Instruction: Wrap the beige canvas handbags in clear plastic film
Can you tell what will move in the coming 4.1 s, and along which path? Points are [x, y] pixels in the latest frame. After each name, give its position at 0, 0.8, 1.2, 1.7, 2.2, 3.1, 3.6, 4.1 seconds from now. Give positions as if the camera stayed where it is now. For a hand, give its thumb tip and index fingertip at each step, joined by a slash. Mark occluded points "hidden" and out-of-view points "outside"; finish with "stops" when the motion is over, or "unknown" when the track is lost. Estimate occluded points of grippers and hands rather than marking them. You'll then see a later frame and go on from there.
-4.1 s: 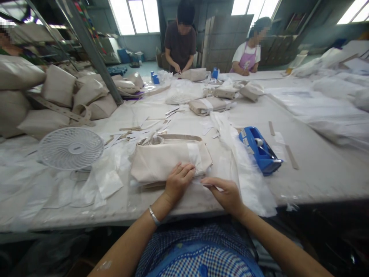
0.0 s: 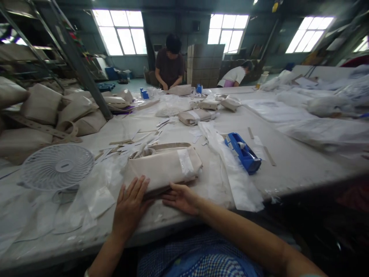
beige canvas handbag: [163, 168] [171, 156] [169, 153] [175, 157] [176, 170] stops
white wrapping strip: [185, 161] [192, 142] [189, 137] [196, 144] hidden hidden hidden hidden
white wrapping strip: hidden [217, 166] [200, 182] [178, 202] [161, 149] [161, 146] [166, 143] [171, 141]
left hand: [150, 197]/[148, 181] [155, 180]/[155, 166] [153, 177]/[152, 164] [158, 182]/[161, 169] [160, 192]/[170, 182] stops
right hand: [169, 185]/[164, 189] [210, 176]/[206, 178] [196, 184]/[192, 181] [167, 187]/[162, 177] [172, 151]/[171, 152] [167, 157]/[168, 156] unknown

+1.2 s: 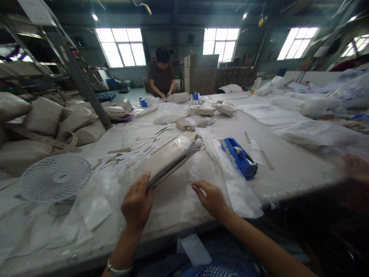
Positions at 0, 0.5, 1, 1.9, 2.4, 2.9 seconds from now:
beige canvas handbag: [165, 160] [171, 164] [173, 177] [174, 177] [171, 177] [171, 177]
white wrapping strip: [184, 144] [191, 150] hidden hidden hidden hidden
white wrapping strip: [197, 189] [176, 210] [159, 156] [158, 153] [163, 150] [168, 148]
left hand: [150, 185]/[148, 171] [154, 189]/[157, 176] [157, 200]/[166, 190] stops
right hand: [192, 190]/[189, 188] [164, 195]/[159, 184] [169, 158]/[169, 158] [165, 164]/[165, 162] unknown

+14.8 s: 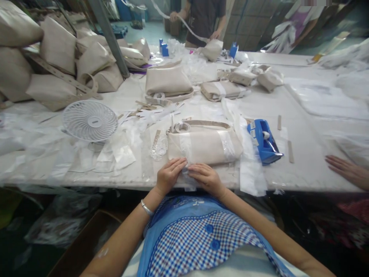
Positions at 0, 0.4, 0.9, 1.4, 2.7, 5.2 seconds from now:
right hand: [195, 178]/[188, 177] [191, 172]/[190, 166] [189, 165]/[186, 162] [195, 193]/[189, 181] [194, 185]/[187, 185] [285, 167]/[279, 166]

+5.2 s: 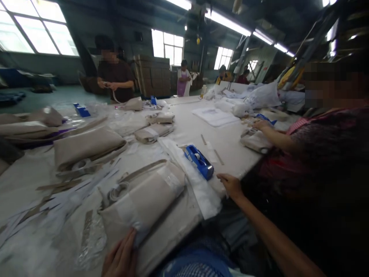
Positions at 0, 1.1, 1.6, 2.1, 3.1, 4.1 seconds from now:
beige canvas handbag: hidden [140, 199] [142, 203] [142, 194] [136, 207] [136, 209]
white wrapping strip: hidden [159, 177] [163, 179] [168, 180] [159, 180] [161, 181]
white wrapping strip: hidden [125, 218] [127, 220] [118, 216] [114, 196] [116, 195]
right hand: [218, 175]/[216, 176] [134, 224]/[135, 216] [150, 183]/[154, 179] [173, 165]/[171, 164] [174, 184]/[175, 172] [174, 186]/[175, 172]

